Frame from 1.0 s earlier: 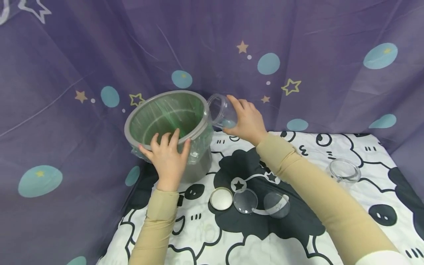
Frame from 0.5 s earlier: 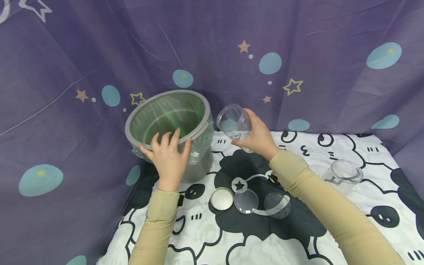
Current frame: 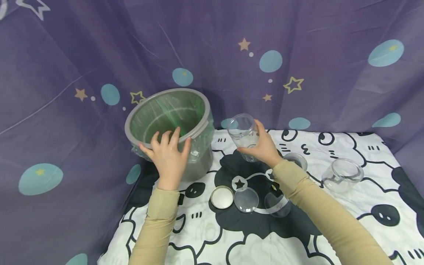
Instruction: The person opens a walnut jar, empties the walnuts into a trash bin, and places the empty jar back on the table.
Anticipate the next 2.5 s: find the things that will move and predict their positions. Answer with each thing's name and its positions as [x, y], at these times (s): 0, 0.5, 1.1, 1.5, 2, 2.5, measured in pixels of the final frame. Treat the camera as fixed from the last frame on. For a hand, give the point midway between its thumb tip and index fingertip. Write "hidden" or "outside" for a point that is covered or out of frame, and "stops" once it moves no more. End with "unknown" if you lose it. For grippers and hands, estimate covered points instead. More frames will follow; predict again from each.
tall clear plastic jar: [245, 137] [247, 146] [245, 151] [246, 153] [249, 153] [252, 154]
right hand: [241, 134] [244, 141] [242, 148] [243, 150] [246, 151] [251, 148]

